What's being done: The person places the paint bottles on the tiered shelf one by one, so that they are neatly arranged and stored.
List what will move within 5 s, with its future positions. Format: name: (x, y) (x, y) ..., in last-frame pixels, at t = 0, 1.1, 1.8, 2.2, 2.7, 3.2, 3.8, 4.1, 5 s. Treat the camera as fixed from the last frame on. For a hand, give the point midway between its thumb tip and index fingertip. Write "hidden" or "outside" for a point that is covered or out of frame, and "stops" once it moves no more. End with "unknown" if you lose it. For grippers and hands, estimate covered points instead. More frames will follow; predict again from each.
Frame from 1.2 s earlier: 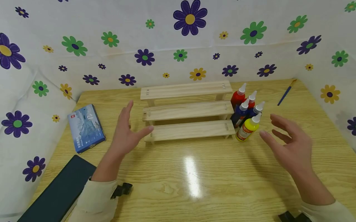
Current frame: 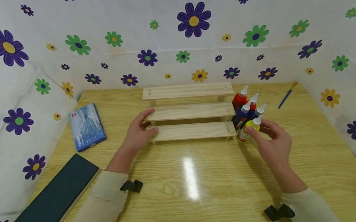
yellow paint bottle: (249, 129) (254, 129) (247, 119) (236, 107) (219, 92) (197, 81) (173, 78) (165, 78) (158, 80)
right hand: (251, 124) (261, 122) (256, 108) (243, 97) (224, 83) (200, 69) (174, 66) (164, 66) (156, 67)

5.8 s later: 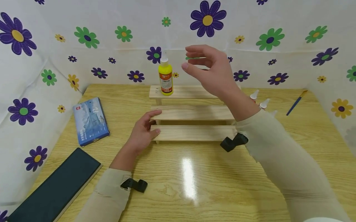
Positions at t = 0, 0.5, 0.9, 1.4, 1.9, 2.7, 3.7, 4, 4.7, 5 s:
dark blue paint bottle: (265, 126) (265, 126) (265, 126) (265, 126) (265, 126) (265, 129) (265, 131) (268, 130) (283, 125) (288, 115)
right hand: (185, 60) (215, 57) (245, 64) (273, 87) (274, 108) (269, 118) (268, 123) (272, 123) (290, 115) (298, 105)

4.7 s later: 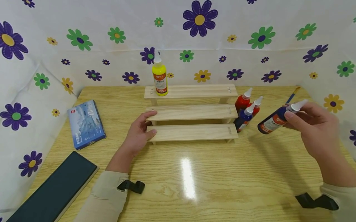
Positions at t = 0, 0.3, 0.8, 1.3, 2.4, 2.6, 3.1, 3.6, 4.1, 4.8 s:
dark blue paint bottle: (275, 120) (280, 111) (269, 89) (245, 77) (224, 77) stops
right hand: (283, 111) (290, 101) (280, 75) (251, 63) (226, 65) (226, 65) (236, 61) (252, 82) (259, 105) (251, 113)

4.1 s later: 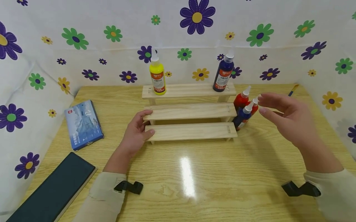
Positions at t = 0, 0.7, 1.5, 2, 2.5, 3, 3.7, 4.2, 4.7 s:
blue paint bottle: (242, 117) (242, 117) (244, 123) (245, 123) (246, 124) (251, 122) (243, 113) (219, 102) (189, 93)
right hand: (258, 103) (250, 111) (247, 116) (246, 118) (251, 117) (258, 114) (251, 104) (225, 91) (193, 82)

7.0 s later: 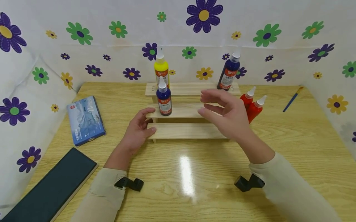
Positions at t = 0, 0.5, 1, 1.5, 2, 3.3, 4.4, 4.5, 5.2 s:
red paint bottle: (253, 111) (253, 111) (253, 111) (251, 113) (253, 116) (254, 118) (234, 97) (231, 98) (229, 99)
right hand: (203, 102) (241, 108) (271, 102) (258, 103) (258, 106) (258, 110) (239, 88) (236, 88) (233, 88)

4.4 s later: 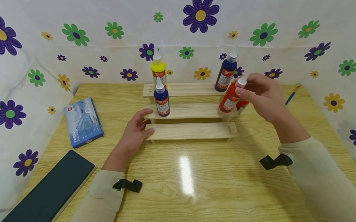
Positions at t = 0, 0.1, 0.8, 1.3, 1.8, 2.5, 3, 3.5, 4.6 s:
red paint bottle: (242, 105) (242, 105) (242, 105) (242, 105) (242, 102) (243, 105) (245, 106) (250, 110) (212, 115)
right hand: (237, 88) (234, 88) (231, 88) (254, 81) (244, 94) (243, 99) (247, 100) (255, 104) (218, 108)

